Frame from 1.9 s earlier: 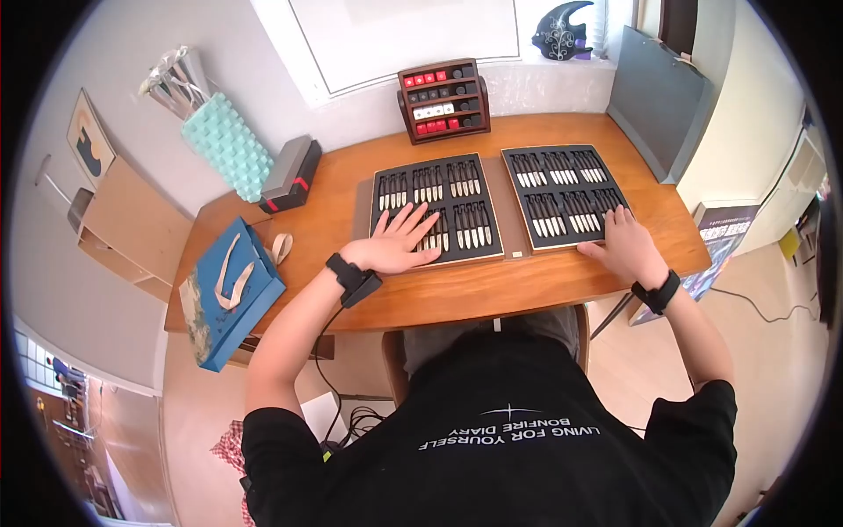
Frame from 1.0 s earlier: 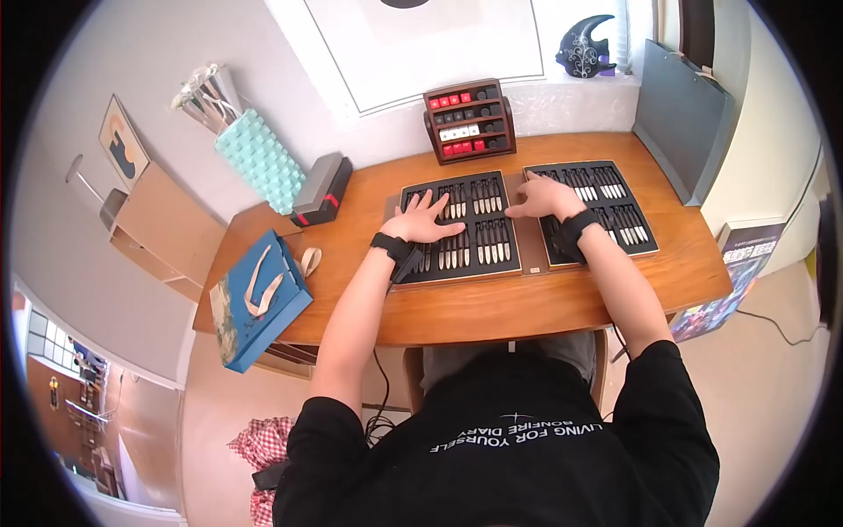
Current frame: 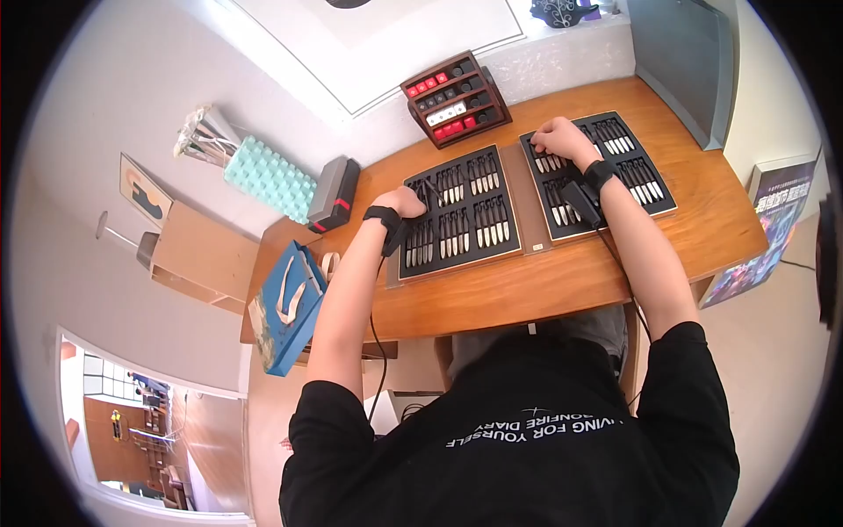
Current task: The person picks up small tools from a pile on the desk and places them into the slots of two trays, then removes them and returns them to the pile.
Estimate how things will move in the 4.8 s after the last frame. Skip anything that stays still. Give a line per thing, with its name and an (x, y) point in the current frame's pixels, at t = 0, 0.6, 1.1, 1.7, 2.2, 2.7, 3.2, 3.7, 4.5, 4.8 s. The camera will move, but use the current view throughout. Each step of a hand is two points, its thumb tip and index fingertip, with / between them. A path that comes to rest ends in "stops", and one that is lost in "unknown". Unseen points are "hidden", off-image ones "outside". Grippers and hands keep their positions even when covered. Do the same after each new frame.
bunch of black and white pens: (416, 192) (384, 190) (378, 205) (372, 224) hidden hidden hidden hidden hidden hidden
bunch of black and white pens: (428, 192) (428, 192) (428, 192) (427, 185) (382, 200) (379, 211) (376, 222) (376, 222) hidden hidden
bunch of black and white pens: (444, 188) (444, 188) (444, 188) (444, 188) (444, 188) (444, 188) (442, 184) (440, 172) (382, 215) hidden
left hand: (423, 208)/(407, 212) (388, 196)/(385, 216) (419, 187)/(401, 199) (438, 181)/(425, 199) (389, 195)/(380, 219) (414, 187)/(399, 196) (453, 201)/(429, 196) (439, 188)/(429, 186) (390, 209)/(376, 219) (460, 188)/(440, 188)

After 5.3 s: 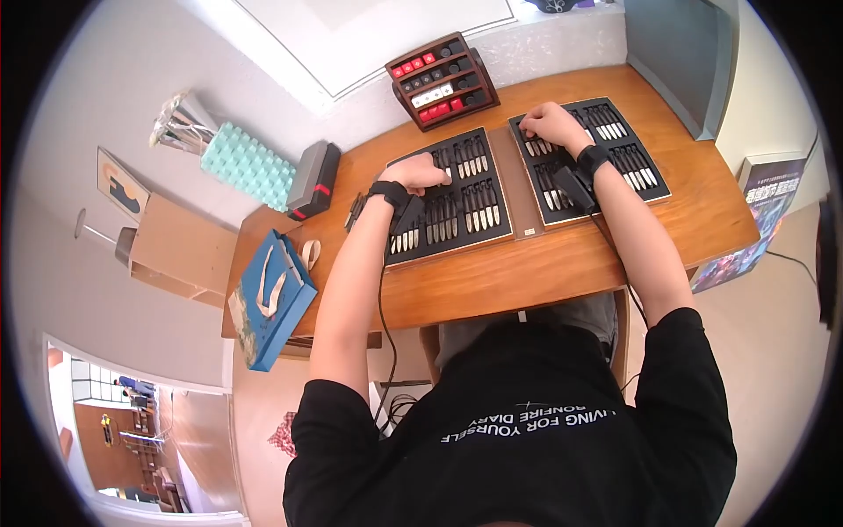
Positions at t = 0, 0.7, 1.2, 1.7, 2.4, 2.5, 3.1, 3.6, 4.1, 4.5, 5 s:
bunch of black and white pens: (444, 165) (446, 152) (438, 147) (353, 204) hidden hidden hidden hidden hidden hidden hidden
bunch of black and white pens: (470, 158) (470, 158) (470, 158) (470, 158) (470, 158) (470, 158) (470, 156) (472, 151) (478, 146) (477, 144) (346, 202)
left hand: (448, 181)/(428, 183) (447, 176)/(431, 181) (437, 163)/(422, 165) (346, 209)/(338, 219) (468, 164)/(439, 161) (470, 162)/(441, 156) (472, 169)/(452, 170) (473, 152)/(455, 153) (491, 166)/(467, 175) (478, 154)/(461, 167) (346, 215)/(338, 228)

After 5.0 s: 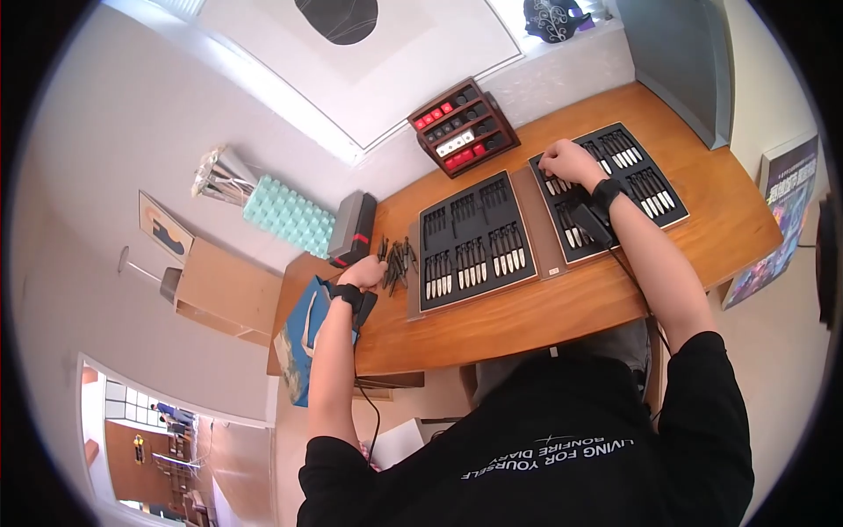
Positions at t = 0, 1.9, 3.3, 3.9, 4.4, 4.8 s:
bunch of black and white pens: (431, 278) (402, 263) hidden hidden hidden hidden
bunch of black and white pens: (445, 274) (445, 274) (445, 265) (393, 265) hidden hidden
left hand: (384, 263)/(377, 274) (408, 275)/(398, 279) (444, 280)/(431, 281) (403, 278)/(389, 282) (472, 276)/(447, 272) (467, 273)/(445, 262)

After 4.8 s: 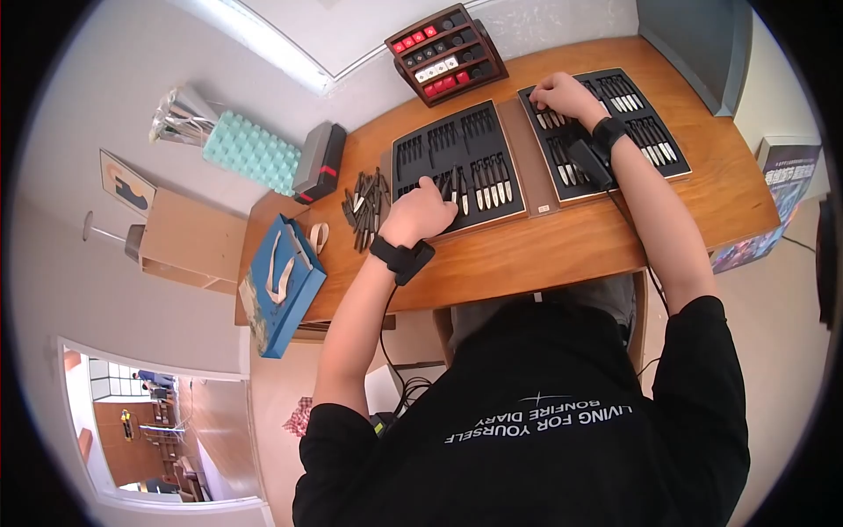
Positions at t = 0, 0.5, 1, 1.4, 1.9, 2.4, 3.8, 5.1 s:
bunch of black and white pens: (444, 188) (438, 185) (352, 202) hidden hidden hidden hidden hidden
black and white pen: (464, 191) (464, 191) (464, 191) (464, 191) (464, 191) (464, 191) (464, 191) (419, 186)
left hand: (446, 206)/(421, 194) (437, 204)/(423, 201) (362, 204)/(351, 217) (382, 207)/(375, 202) (416, 205)/(403, 213) (380, 191)/(365, 206) (443, 196)/(433, 204) (426, 196)/(413, 204)

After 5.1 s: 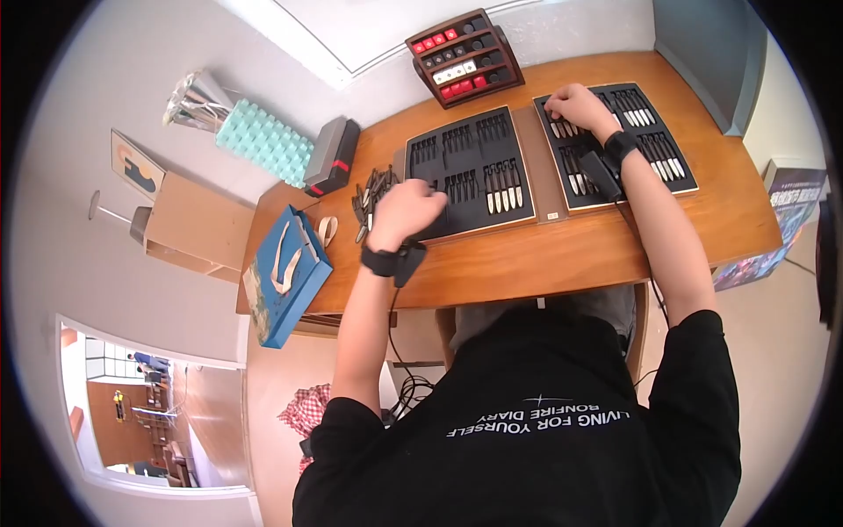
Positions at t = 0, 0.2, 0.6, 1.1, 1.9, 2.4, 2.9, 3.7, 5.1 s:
black and white pen: (432, 186) (378, 194) hidden hidden hidden hidden hidden hidden hidden
bunch of black and white pens: (494, 188) (494, 188) (494, 188) (495, 179) (361, 193) hidden hidden hidden hidden
bunch of black and white pens: (512, 184) (512, 184) (512, 184) (512, 184) (512, 184) (512, 184) (511, 180) (511, 168) (388, 133)
left hand: (439, 196)/(424, 203) (381, 204)/(369, 215) (479, 198)/(459, 203) (499, 195)/(472, 185) (364, 206)/(359, 216) (466, 200)/(446, 199) (518, 199)/(481, 189) (509, 186)/(491, 190) (394, 144)/(388, 158)

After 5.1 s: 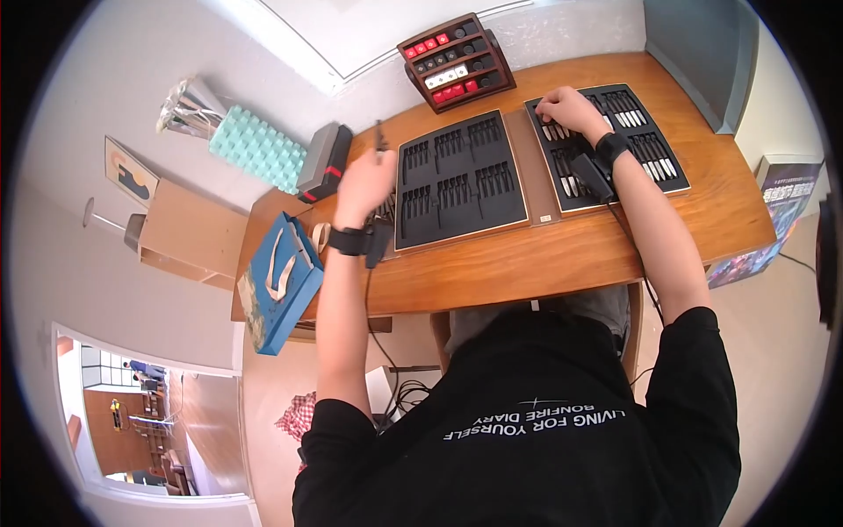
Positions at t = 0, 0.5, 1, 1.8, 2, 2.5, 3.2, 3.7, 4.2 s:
bunch of black and white pens: (555, 128) (555, 128) (555, 128) (551, 117) (554, 114) (553, 95) (410, 173) hidden hidden
left hand: (387, 150)/(381, 165) (385, 202)/(373, 180) (388, 185)/(382, 175) (385, 190)/(381, 177) (385, 189)/(381, 176) (385, 189)/(381, 176) (377, 185)/(381, 182) (385, 187)/(388, 173) (392, 189)/(387, 173)
right hand: (541, 108)/(541, 113) (541, 107)/(542, 112) (555, 97)/(560, 101) (540, 132)/(562, 108) (553, 132)/(563, 107) (554, 115)/(570, 99) (402, 175)/(407, 177) (402, 180)/(412, 162) (579, 90)/(590, 83)

